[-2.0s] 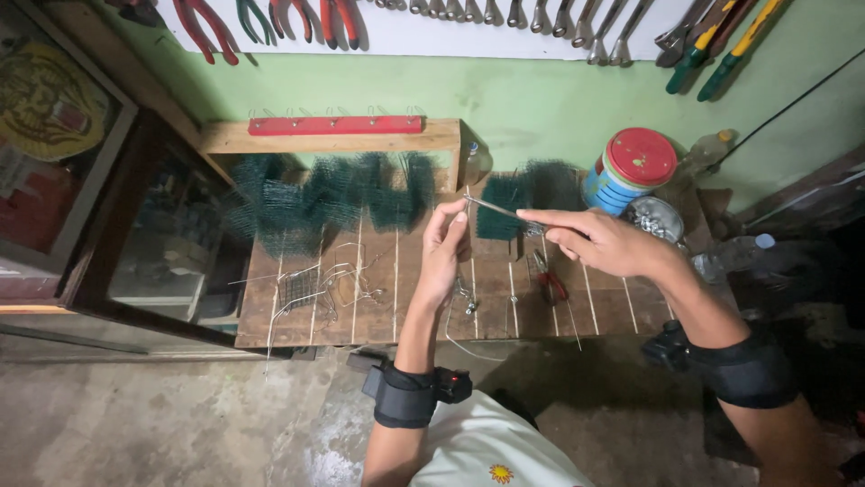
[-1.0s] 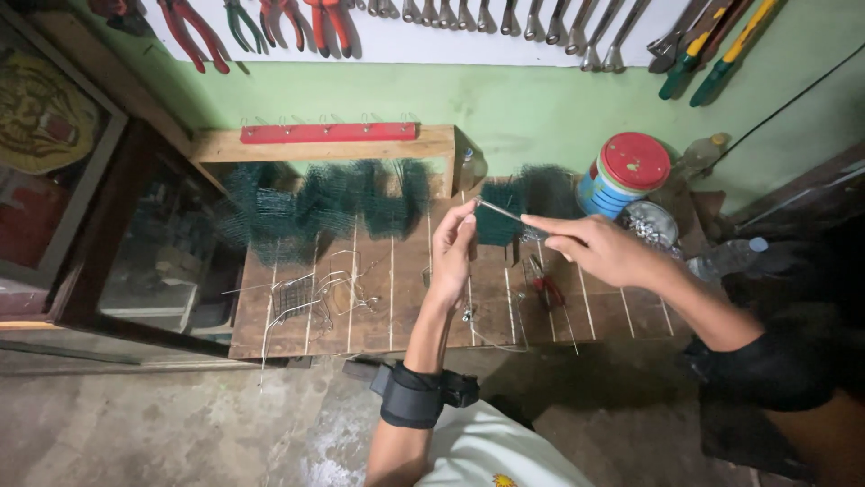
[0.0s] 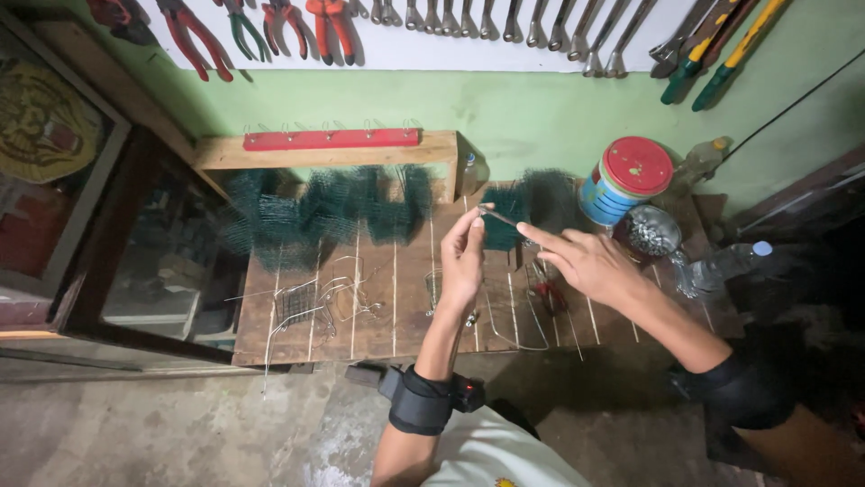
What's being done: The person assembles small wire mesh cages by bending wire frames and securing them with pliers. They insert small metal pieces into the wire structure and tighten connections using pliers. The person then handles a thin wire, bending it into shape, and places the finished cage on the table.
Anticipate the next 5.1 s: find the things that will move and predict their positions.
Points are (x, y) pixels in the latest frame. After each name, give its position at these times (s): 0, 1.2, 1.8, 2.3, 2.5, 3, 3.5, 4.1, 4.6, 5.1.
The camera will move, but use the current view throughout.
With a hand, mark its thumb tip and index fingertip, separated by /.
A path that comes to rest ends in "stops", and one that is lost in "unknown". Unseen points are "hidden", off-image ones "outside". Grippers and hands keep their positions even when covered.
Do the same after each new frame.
screwdriver with amber handle: (535, 237) (550, 235) (546, 244) (537, 232) (534, 228) (540, 229) (545, 232) (547, 237) (547, 221) (548, 232)
bent wire mesh frame with metal bead: (514, 304) (521, 304) (518, 307) (524, 292) (520, 288) (510, 288) (530, 290) (530, 296) (541, 284) (534, 293)
left hand: (480, 222)/(490, 206) (484, 217)/(497, 206) (488, 224)/(502, 211) (478, 217)/(487, 199) (475, 214)/(484, 196) (465, 221)/(470, 202) (476, 233)/(483, 220) stops
right hand: (543, 259)/(523, 224) (560, 252)/(533, 216) (559, 266)/(532, 229) (559, 247)/(526, 227) (555, 244)/(518, 224) (548, 254)/(527, 218) (556, 252)/(535, 216) (561, 256)/(538, 216) (573, 226)/(532, 216) (561, 253)/(536, 221)

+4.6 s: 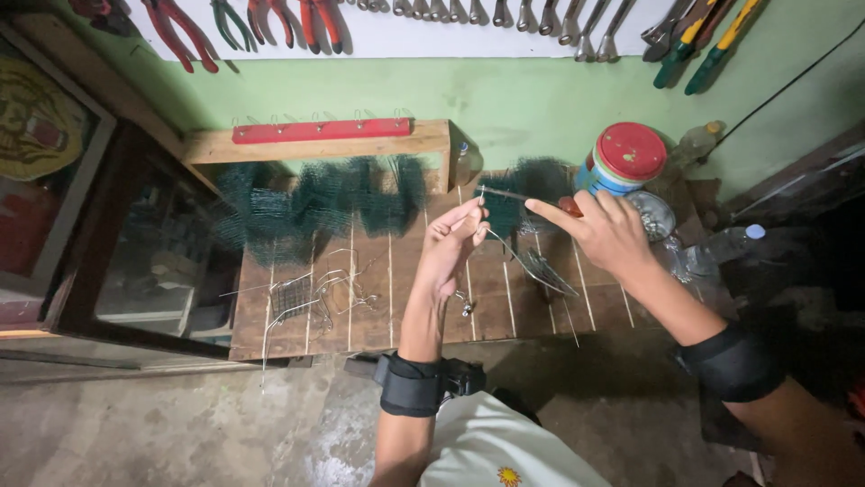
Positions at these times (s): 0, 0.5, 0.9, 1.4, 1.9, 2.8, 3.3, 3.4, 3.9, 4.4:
screwdriver with amber handle: (543, 203) (544, 214) (543, 215) (536, 211) (537, 233) (540, 229) stops
bent wire mesh frame with metal bead: (538, 268) (531, 276) (532, 274) (529, 269) (524, 281) (532, 278) (531, 275) (530, 273) (533, 276) (538, 274)
right hand: (569, 208)/(528, 198) (557, 235)/(532, 204) (559, 228)/(534, 195) (556, 229)/(526, 206) (554, 251)/(530, 217) (555, 246)/(532, 215) (551, 237)/(532, 210) (549, 239)/(537, 201) (557, 247)/(551, 225) (550, 237)/(550, 218)

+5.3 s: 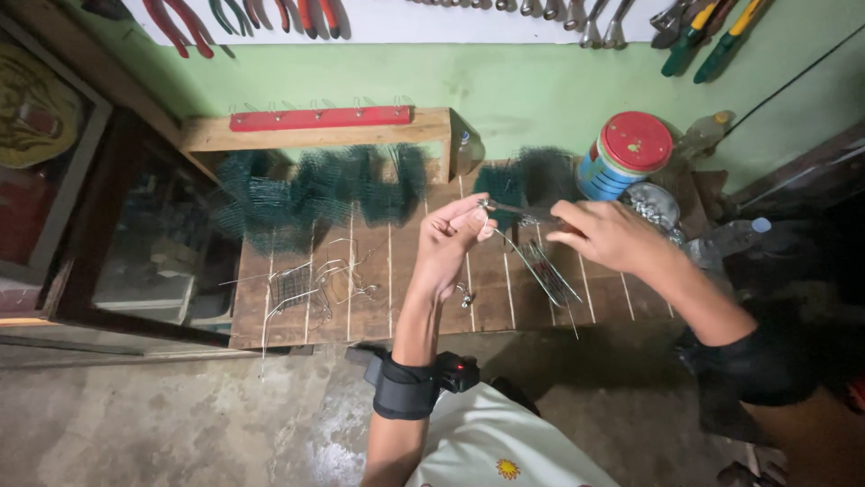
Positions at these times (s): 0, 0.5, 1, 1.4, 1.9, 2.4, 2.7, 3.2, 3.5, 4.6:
screwdriver with amber handle: (546, 216) (555, 213) (560, 219) (573, 221) (596, 238) (573, 278) (567, 262) (567, 262) (567, 262) hidden
red-handled needle-nose pliers: (545, 271) (545, 271) (545, 271) (545, 271) (545, 271) (545, 271) (545, 271) (545, 271) (542, 259) (596, 225)
bent wire mesh frame with metal bead: (542, 269) (542, 274) (535, 274) (545, 267) (551, 197) (544, 150) (545, 169) (539, 180) (550, 217) (551, 208)
left hand: (481, 215)/(485, 197) (486, 214)/(491, 193) (494, 217)/(498, 194) (507, 217)/(508, 196) (538, 204)/(532, 183) (539, 210)/(542, 211) (534, 211)/(534, 219) (535, 217)/(538, 224) (534, 217)/(522, 202) (540, 212)/(536, 196)
right hand: (552, 241)/(558, 219) (558, 218)/(568, 210) (558, 224)/(577, 214) (561, 239)/(580, 226) (583, 257)/(601, 262) (565, 292)/(575, 280) (563, 291)/(574, 281) (540, 280)/(549, 264) (525, 282)/(530, 266) (570, 243)/(571, 231)

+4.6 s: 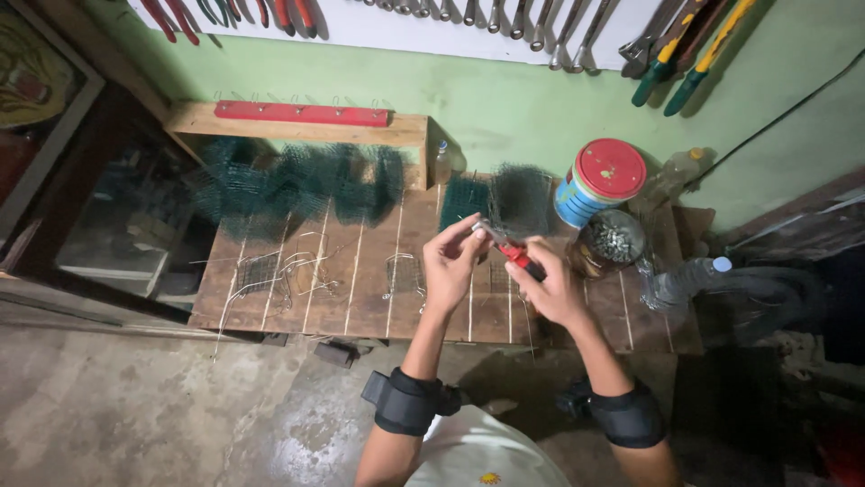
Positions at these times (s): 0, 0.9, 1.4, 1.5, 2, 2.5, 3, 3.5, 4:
red-handled needle-nose pliers: (514, 252) (503, 268) (488, 259) (483, 256) (458, 246) (457, 238) (454, 251) (455, 246) (450, 254)
bent wire mesh frame with metal bead: (493, 230) (492, 236) (486, 236) (483, 234) (464, 256) (447, 285) (443, 281) (439, 284) (444, 291)
left hand: (480, 233)/(480, 216) (466, 239)/(469, 226) (455, 232)/(462, 220) (451, 231)/(458, 219) (431, 227)/(437, 214) (406, 223)/(422, 212) (418, 226)/(425, 212) (429, 239)/(436, 221) (427, 241)/(436, 226)
right hand: (512, 266)/(515, 255) (502, 274)/(511, 263) (486, 264)/(498, 254) (484, 263)/(495, 253) (466, 257)/(478, 249) (477, 252)/(469, 239) (466, 258)/(470, 235) (457, 248)/(465, 230) (451, 255)/(461, 240)

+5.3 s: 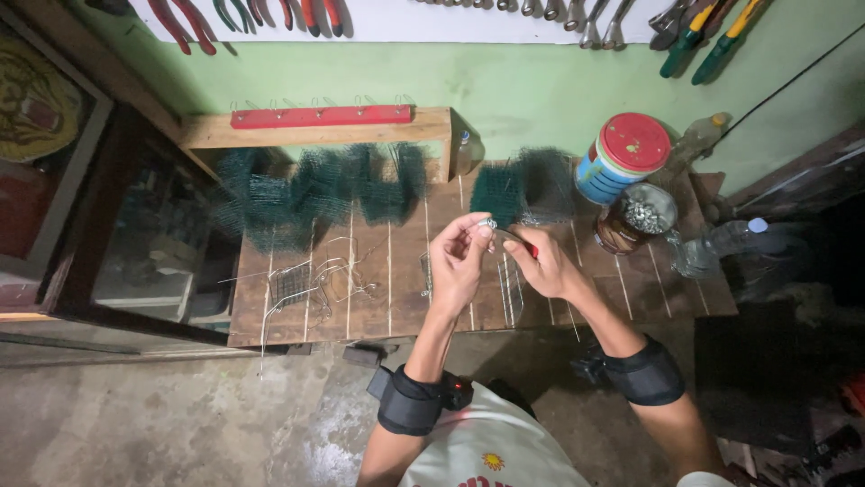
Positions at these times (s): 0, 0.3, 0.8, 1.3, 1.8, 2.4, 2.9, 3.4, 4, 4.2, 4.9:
red-handled needle-nose pliers: (528, 248) (530, 247) (539, 249) (538, 247) (548, 230) (545, 239) (548, 251) (551, 248) (525, 250) (530, 251) (515, 247)
bent wire mesh frame with metal bead: (510, 284) (510, 284) (522, 287) (519, 282) (511, 256) (496, 219) (515, 198) (510, 199) (514, 235) (516, 239) (510, 253)
left hand: (488, 231)/(488, 217) (487, 232)/(491, 215) (499, 236)/(503, 228) (496, 232)/(495, 222) (491, 231)/(485, 214) (500, 242)/(499, 227) (499, 239)/(500, 228) (504, 244)/(501, 230) (489, 237)/(488, 223) (496, 241)/(496, 224) (483, 231)/(482, 218)
right hand: (508, 243)/(502, 245) (508, 243)/(513, 246) (516, 246)/(515, 249) (514, 241)/(526, 240) (525, 232)/(538, 222) (517, 233)/(512, 230) (518, 242)/(517, 232) (520, 236)/(519, 226) (497, 254)/(509, 232) (497, 260)/(510, 229) (480, 265)/(490, 244)

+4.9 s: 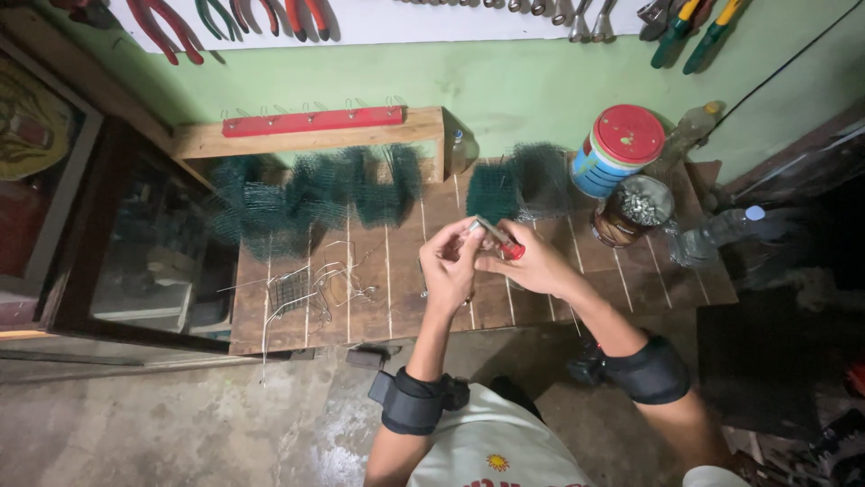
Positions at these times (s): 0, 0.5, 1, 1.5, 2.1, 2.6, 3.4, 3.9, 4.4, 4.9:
red-handled needle-nose pliers: (511, 248) (513, 250) (528, 249) (564, 273) (571, 258) (563, 252) (545, 209) (539, 219) (518, 225) (494, 247)
bent wire mesh frame with metal bead: (507, 254) (507, 256) (515, 250) (556, 212) (556, 203) (519, 173) (513, 168) (502, 176) (475, 193) (450, 234)
left hand: (478, 233)/(477, 220) (481, 240)/(480, 222) (465, 230)/(462, 206) (475, 241)/(466, 202) (472, 237)/(477, 216) (466, 237)/(461, 224) (493, 259)/(490, 241) (491, 257)/(488, 243) (428, 237)/(421, 226) (434, 255)/(427, 239)
right hand: (477, 267)/(486, 246) (486, 255)/(488, 249) (497, 270)/(509, 242) (551, 251)/(550, 253) (566, 238)/(560, 240) (530, 247)/(553, 221) (523, 201)/(522, 207) (510, 208)/(505, 213) (490, 223)/(489, 228) (471, 248)/(475, 254)

